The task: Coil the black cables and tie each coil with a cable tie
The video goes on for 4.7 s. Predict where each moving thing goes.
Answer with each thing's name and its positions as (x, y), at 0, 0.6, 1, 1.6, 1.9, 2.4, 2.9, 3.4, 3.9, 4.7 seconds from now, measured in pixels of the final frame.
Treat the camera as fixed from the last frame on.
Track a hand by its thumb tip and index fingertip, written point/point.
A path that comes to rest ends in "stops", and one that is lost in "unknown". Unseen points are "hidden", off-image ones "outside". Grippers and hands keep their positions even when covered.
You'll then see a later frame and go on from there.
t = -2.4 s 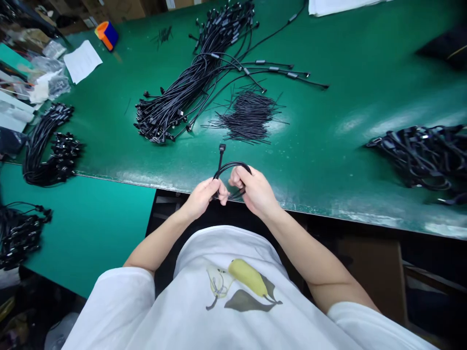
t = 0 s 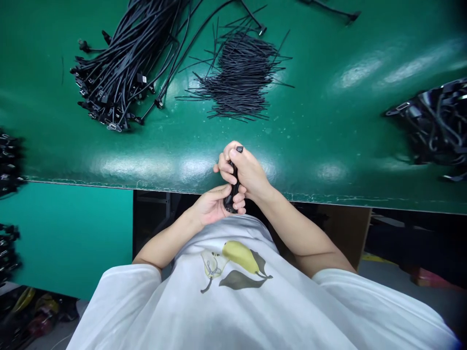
black cable: (233, 182) (204, 168) (205, 183) (238, 173) (230, 173) (217, 177) (213, 181) (215, 182) (218, 186) (216, 175)
thin black cable tie: hidden (252, 121) (276, 93) (230, 184) (222, 182) hidden hidden hidden hidden (218, 187)
left hand: (237, 186)/(241, 192) (206, 170)/(207, 183) (208, 187)/(215, 179) (232, 183)/(226, 157) (222, 184)/(226, 163) (207, 190)/(213, 169) (211, 192)/(210, 199) (216, 193)/(212, 199) (213, 198)/(216, 199) (210, 195)/(221, 196)
right hand: (229, 147)/(228, 161) (263, 123)/(267, 125) (276, 120)/(270, 116) (242, 193)/(236, 191) (230, 196)/(224, 193) (209, 192)/(207, 193) (211, 201)/(205, 197) (213, 198)/(220, 195) (216, 197)/(226, 197) (214, 189)/(222, 195)

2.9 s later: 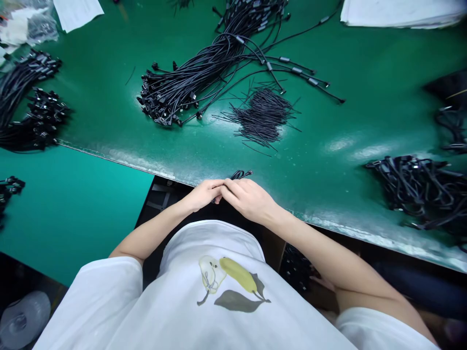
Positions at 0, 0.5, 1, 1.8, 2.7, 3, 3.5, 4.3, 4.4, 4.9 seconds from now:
black cable: (233, 179) (234, 181) (235, 185) (240, 172) (236, 176) (233, 185) (240, 181) (252, 176) (254, 176) (303, 167)
thin black cable tie: hidden hidden hidden (239, 182) (232, 185) (235, 183) (241, 181) (253, 177) (256, 178) (304, 169)
left hand: (229, 188)/(226, 195) (232, 191)/(227, 196) (226, 197)/(230, 197) (229, 188)/(238, 193) (234, 184)/(241, 176) (243, 201)/(240, 195) (231, 178)/(226, 181) (255, 178)/(248, 166) (256, 176)/(250, 167) (215, 127)/(211, 112)
right hand: (229, 194)/(222, 192) (230, 193)/(235, 194) (233, 193)/(239, 197) (239, 180)/(241, 190) (235, 185)/(234, 195) (234, 187)/(233, 174) (246, 184)/(250, 182) (252, 183)/(250, 177) (254, 184)/(253, 176) (298, 176)/(301, 175)

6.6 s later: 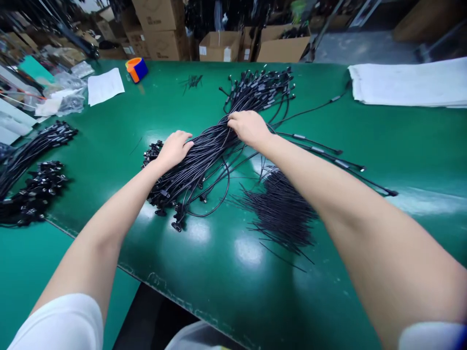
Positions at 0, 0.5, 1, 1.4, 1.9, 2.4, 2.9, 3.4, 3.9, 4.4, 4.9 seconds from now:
black cable: (212, 131) (206, 38) (210, 192) outside (231, 320) (213, 316) outside outside outside outside outside
left hand: (196, 144)/(197, 139) (147, 159)/(148, 163) outside/(2, 262) outside (143, 335)/outside (170, 344)/(193, 332) outside outside outside outside outside

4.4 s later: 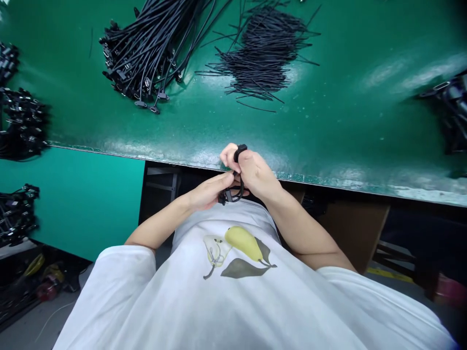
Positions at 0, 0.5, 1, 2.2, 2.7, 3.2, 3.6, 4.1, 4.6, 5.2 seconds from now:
black cable: (236, 182) (236, 170) (239, 158) (229, 144) (229, 146) (232, 153) (234, 160) (229, 164) (235, 149) (219, 167)
thin black cable tie: (255, 108) (255, 108) (255, 108) (251, 114) (222, 155) (224, 163) (227, 159) (231, 153) (235, 147) (220, 166)
left hand: (233, 174)/(244, 189) (238, 158)/(241, 180) (246, 160)/(239, 175) (229, 146)/(239, 148) (229, 154)/(231, 140) (229, 169)/(235, 149) (232, 178)/(231, 179) (227, 177)/(229, 173) (225, 161)/(236, 167) (219, 155)/(236, 161)
right hand: (248, 149)/(236, 171) (257, 126)/(241, 160) (252, 123)/(238, 156) (265, 120)/(269, 123) (231, 161)/(228, 166) (229, 177)/(226, 174) (231, 181)/(229, 174) (230, 168)/(239, 171) (237, 143)/(243, 155) (225, 165)/(233, 175)

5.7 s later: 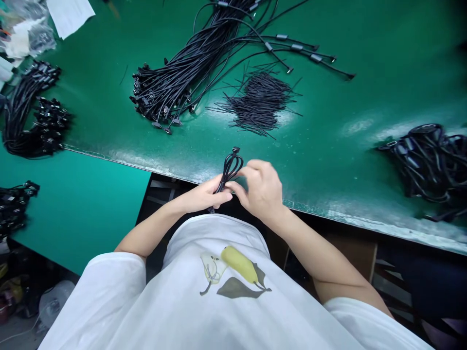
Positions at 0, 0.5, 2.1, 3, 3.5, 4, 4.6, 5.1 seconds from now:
black cable: (227, 175) (235, 181) hidden hidden hidden hidden hidden hidden
black cable: hidden hidden hidden (201, 69) (218, 31) outside (227, 152) (196, 135)
thin black cable tie: (224, 180) (235, 181) hidden hidden hidden hidden hidden hidden
left hand: (235, 195)/(239, 186) (224, 194)/(227, 177) (183, 80)/(181, 76) (178, 88)/(184, 82) (192, 60)/(195, 70) (39, 44)/(55, 66) (211, 163)/(217, 175) (156, 137)/(169, 141)
right hand: (231, 180)/(234, 175) (237, 189)/(249, 184) (349, 134)/(353, 126) (200, 86)/(200, 86) outside/(230, 1) unknown

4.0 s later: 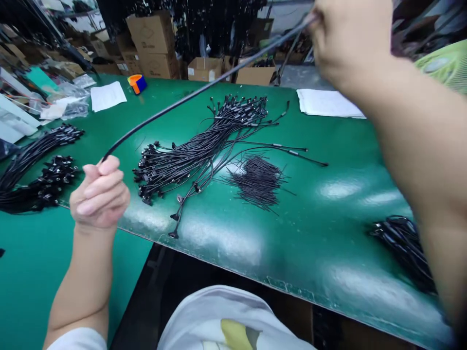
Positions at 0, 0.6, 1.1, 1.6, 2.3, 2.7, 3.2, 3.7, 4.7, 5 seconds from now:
black cable: (208, 86) (247, 247) (213, 220) (234, 263) (253, 256) (260, 272) (260, 283) (265, 274) (257, 261) (257, 279)
left hand: (99, 154)/(106, 171) (237, 267)/(238, 275) (175, 222)/(190, 230) (223, 255)/(227, 258) (240, 259)/(236, 272) (255, 280)/(246, 288) (261, 290)/(254, 302) (270, 277)/(268, 289) (258, 260)/(259, 267) (266, 280)/(264, 289)

